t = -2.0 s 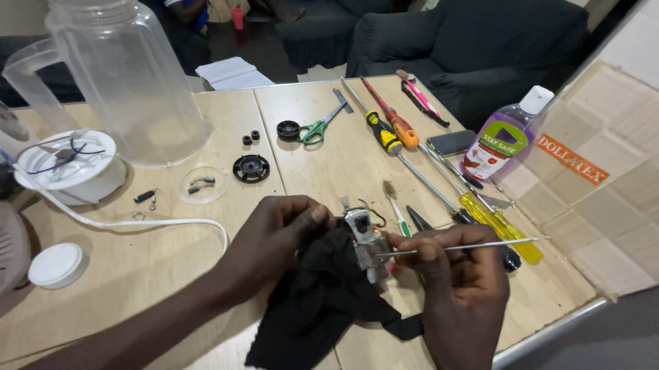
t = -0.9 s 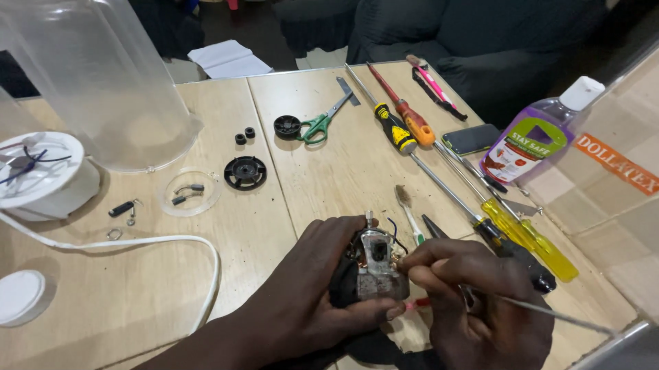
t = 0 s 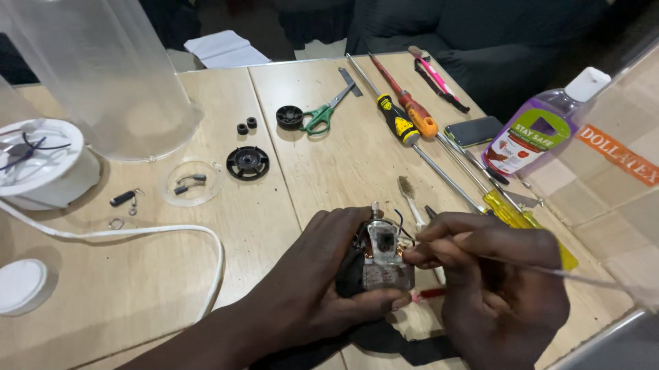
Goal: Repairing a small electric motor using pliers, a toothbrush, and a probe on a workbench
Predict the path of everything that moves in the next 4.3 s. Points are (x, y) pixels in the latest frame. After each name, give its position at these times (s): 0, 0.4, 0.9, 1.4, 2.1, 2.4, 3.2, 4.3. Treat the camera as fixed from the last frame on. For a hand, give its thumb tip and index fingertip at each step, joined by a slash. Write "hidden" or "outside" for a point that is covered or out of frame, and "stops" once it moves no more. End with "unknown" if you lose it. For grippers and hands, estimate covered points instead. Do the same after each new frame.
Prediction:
thin metal probe: (520, 266) (501, 239) (461, 207) (450, 212) (509, 205) (504, 205) (477, 210) (498, 184)
black cloth: (360, 334) (361, 335) (352, 337) (356, 340) (371, 339) (372, 339) (358, 300) (354, 280)
left hand: (401, 304)/(382, 217) (403, 307)/(382, 226) (400, 308)/(382, 231) (398, 307)/(382, 229) (404, 308)/(382, 223) (405, 308)/(383, 220) (406, 304)/(374, 236) (399, 314)/(394, 219)
right hand: (448, 235)/(464, 245) (417, 225)/(415, 265) (404, 225)/(414, 227) (408, 221)/(414, 231) (439, 212)/(449, 223) (441, 211)/(452, 222) (410, 226)/(413, 233) (426, 205)/(439, 208)

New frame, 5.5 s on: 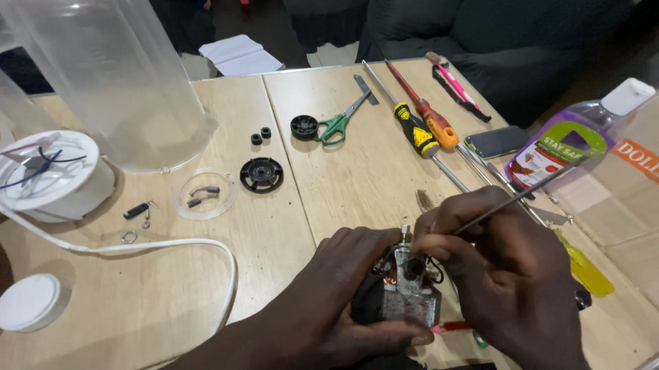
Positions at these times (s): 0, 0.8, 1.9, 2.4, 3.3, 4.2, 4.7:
small electric motor: (410, 282) (414, 299) (417, 309) (417, 306) (415, 308) (419, 320) (422, 325)
thin metal probe: (499, 209) (452, 228) (547, 368) (546, 362) (489, 363) (556, 368) (551, 367)
black cloth: (368, 306) (374, 305) outside outside outside outside outside
left hand: (420, 346)/(412, 240) (429, 346)/(423, 257) (427, 360)/(436, 259) (422, 356)/(429, 264) (433, 361)/(438, 267) (435, 364)/(441, 274) (432, 368)/(446, 276)
right hand: (426, 232)/(437, 239) (412, 245)/(415, 251) (495, 354)/(502, 350) (491, 342)/(500, 348) (475, 358)/(455, 345) (495, 356)/(513, 346) (501, 358)/(520, 352)

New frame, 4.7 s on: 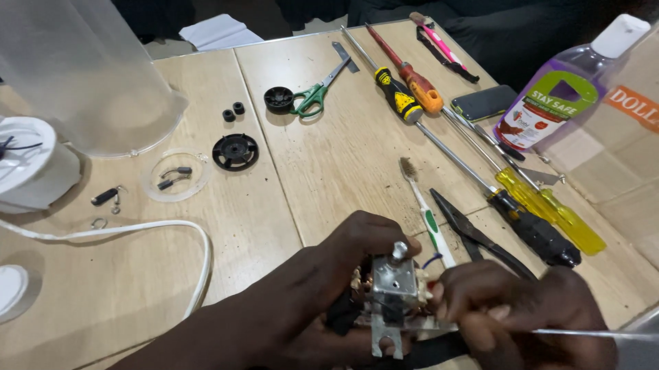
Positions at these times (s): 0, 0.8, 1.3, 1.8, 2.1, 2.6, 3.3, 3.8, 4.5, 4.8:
small electric motor: (390, 296) (393, 295) (398, 301) (389, 300) (394, 312) (394, 312) (392, 311) (392, 307) (387, 312) (375, 289)
thin metal probe: (530, 331) (518, 346) (525, 359) (529, 313) (513, 324) (516, 327) (527, 346) (544, 334) outside outside
black cloth: (412, 356) (409, 357) (340, 322) (345, 352) (339, 349) (341, 341) (343, 342) (343, 345) outside outside
left hand: (398, 340)/(418, 243) (395, 339)/(418, 241) (400, 344)/(423, 248) (396, 348)/(416, 251) (391, 351)/(414, 267) (387, 351)/(418, 263) (393, 353)/(418, 266) (398, 351)/(409, 258) outside/(398, 262) (418, 346)/(388, 237)
right hand: (480, 325)/(498, 318) (470, 341)/(472, 323) (476, 353)/(470, 345) (476, 302)/(497, 316) (458, 317)/(485, 321) (452, 323)/(468, 356) (449, 331)/(474, 344) (501, 319)/(510, 337) (499, 359)/outside (474, 324)/(507, 360)

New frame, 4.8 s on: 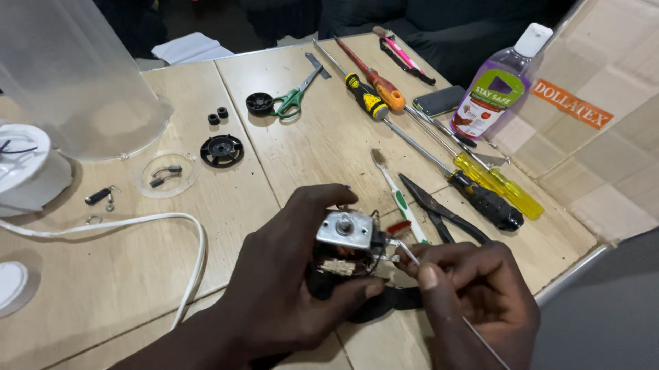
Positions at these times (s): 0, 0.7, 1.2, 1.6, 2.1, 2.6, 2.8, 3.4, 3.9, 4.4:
thin metal probe: (458, 313) (434, 290) (481, 240) (491, 239) (489, 238) (492, 244) (490, 243) stops
left hand: (382, 287)/(353, 204) (382, 292)/(356, 221) (374, 296)/(355, 214) (373, 295)/(365, 214) (373, 301)/(370, 216) (374, 305)/(371, 221) stops
right hand: (427, 270)/(454, 294) (404, 269)/(431, 288) (432, 237)/(467, 232) (416, 250)/(437, 242) (420, 248)/(443, 240) (418, 250)/(440, 241) (419, 247)/(439, 241) (417, 252)/(440, 248) stops

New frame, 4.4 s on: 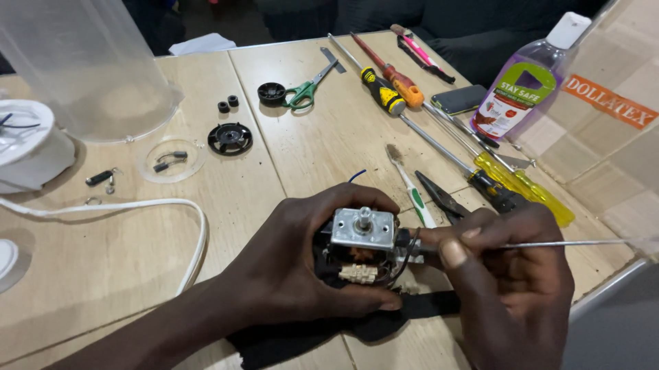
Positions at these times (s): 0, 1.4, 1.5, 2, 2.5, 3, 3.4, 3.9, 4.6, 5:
small electric motor: (362, 245) (353, 234) (350, 234) (351, 231) (348, 230) (347, 229) (346, 232) (348, 231) (350, 229) (342, 221)
thin metal probe: (530, 245) (541, 260) (542, 259) (541, 255) (528, 253) (527, 253) (522, 251) (535, 261) (540, 256) (548, 249)
left hand: (394, 308)/(393, 213) (384, 308)/(383, 217) (382, 309)/(381, 219) (391, 304)/(384, 219) (383, 306)/(380, 218) (384, 304)/(379, 217) (387, 303)/(378, 227) (385, 305)/(380, 220) (384, 306)/(382, 215) (382, 288)/(373, 213)
right hand: (445, 246)/(476, 242) (480, 229)/(496, 230) (481, 230)/(496, 230) (473, 227)/(487, 226) (467, 227)/(478, 230) (462, 228)/(474, 231) (457, 229)/(471, 232) (480, 226)/(493, 229) (474, 229)/(490, 227) (521, 223)/(520, 202)

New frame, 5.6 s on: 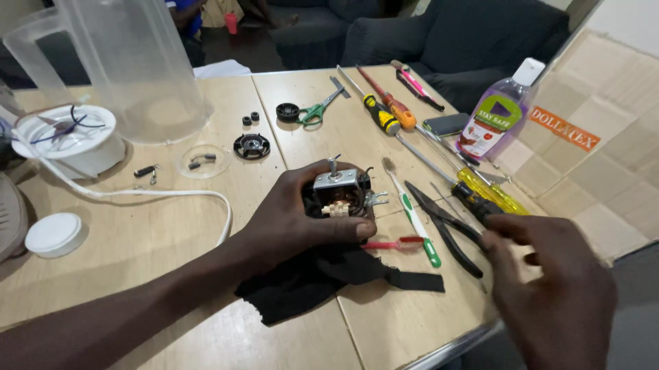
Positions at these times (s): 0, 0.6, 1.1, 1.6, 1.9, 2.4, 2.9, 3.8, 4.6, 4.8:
small electric motor: (340, 193) (337, 191) (342, 199) (337, 203) (336, 206) (336, 209) (346, 213) (363, 217) (359, 218) (354, 208)
pink toothbrush: (379, 246) (516, 227) (553, 253) (447, 183) (393, 189) (382, 179) (437, 130) (437, 255) (468, 221) (470, 250)
left hand: (373, 228)/(366, 187) (372, 229)/(364, 179) (369, 239)/(369, 183) (355, 251)/(371, 194) (353, 256)/(372, 198) (354, 261)/(371, 200) (354, 263)/(374, 203) (388, 265)/(380, 201) (389, 258)/(378, 202) (386, 248)/(374, 201)
right hand: (485, 237)/(483, 224) (612, 235)/(607, 212) (535, 211)/(507, 185) (466, 194)/(436, 181) (409, 199)/(410, 205) (395, 188)/(390, 192) (435, 147)/(437, 148) (439, 275)/(424, 255) (461, 240)/(442, 208) (476, 267)/(458, 234)

